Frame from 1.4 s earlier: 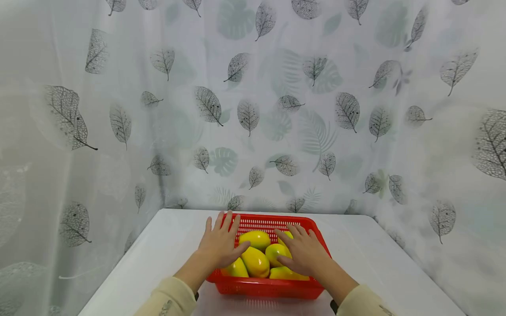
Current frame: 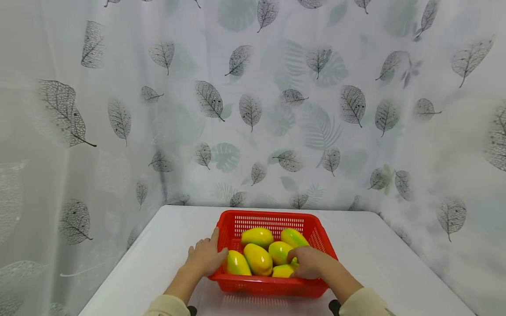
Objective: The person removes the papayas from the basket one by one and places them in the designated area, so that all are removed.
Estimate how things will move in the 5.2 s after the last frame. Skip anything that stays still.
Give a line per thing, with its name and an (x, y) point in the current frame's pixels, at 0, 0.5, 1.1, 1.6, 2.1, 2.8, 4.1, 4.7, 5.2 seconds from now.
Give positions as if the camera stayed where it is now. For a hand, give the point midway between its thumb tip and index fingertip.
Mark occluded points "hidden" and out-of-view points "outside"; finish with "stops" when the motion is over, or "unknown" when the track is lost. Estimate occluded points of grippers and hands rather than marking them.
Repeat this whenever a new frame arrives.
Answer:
yellow papaya: (288, 271) (289, 271) (289, 267) (292, 258) (295, 240) (314, 222) (342, 237) (343, 248) (343, 253)
right hand: (291, 273) (292, 273) (293, 268) (294, 255) (298, 238) (320, 222) (351, 235) (351, 247) (351, 253)

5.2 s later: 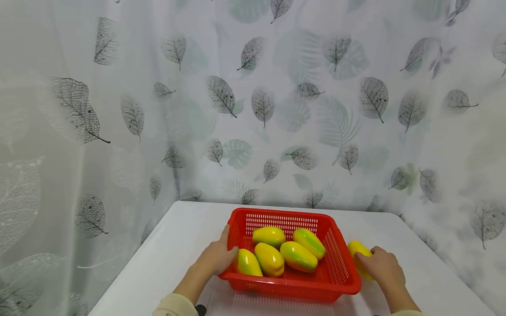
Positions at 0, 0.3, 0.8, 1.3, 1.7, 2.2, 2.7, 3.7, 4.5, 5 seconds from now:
right hand: (369, 257) (369, 259) (369, 257) (368, 245) (355, 234) (336, 227) (332, 229) (316, 228) (303, 236) (296, 243)

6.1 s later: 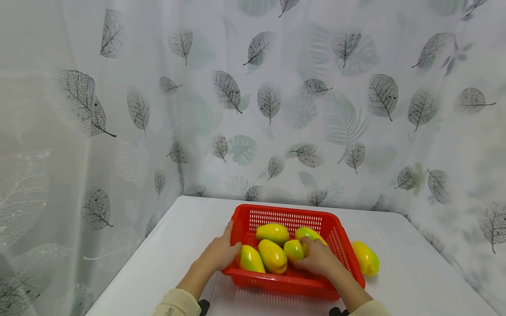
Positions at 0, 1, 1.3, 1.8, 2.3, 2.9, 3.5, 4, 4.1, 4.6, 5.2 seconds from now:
yellow-green papaya: (298, 253) (301, 261) (301, 260) (301, 259) (306, 253) (321, 238) (328, 231) (335, 227) (336, 227) (344, 226) (356, 225)
right hand: (299, 252) (300, 262) (300, 262) (301, 259) (307, 253) (319, 234) (328, 227) (335, 223) (337, 223) (344, 222) (359, 220)

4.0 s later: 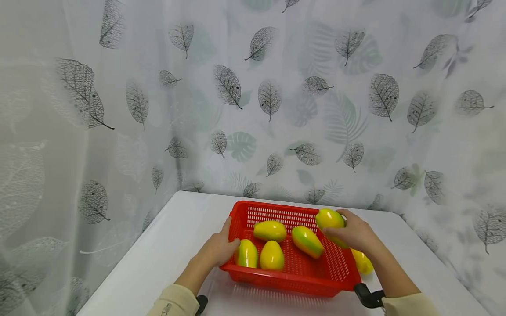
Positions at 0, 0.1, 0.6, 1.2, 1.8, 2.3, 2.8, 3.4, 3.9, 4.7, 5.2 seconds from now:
yellow-green papaya: (333, 226) (335, 226) (342, 224) (354, 224) (369, 229) (377, 237) (381, 242) (385, 250) (387, 256) (387, 261) hidden
right hand: (333, 222) (335, 222) (342, 220) (357, 219) (372, 225) (382, 232) (385, 238) (388, 246) (391, 252) (390, 259) unknown

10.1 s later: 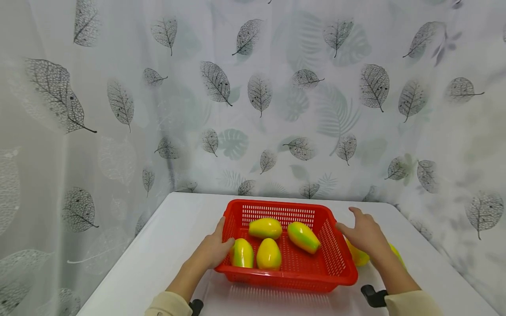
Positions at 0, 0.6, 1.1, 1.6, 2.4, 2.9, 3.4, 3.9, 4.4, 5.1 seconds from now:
right hand: (348, 219) (331, 218) (319, 218) (313, 221) (305, 226) (301, 230) (300, 233) stops

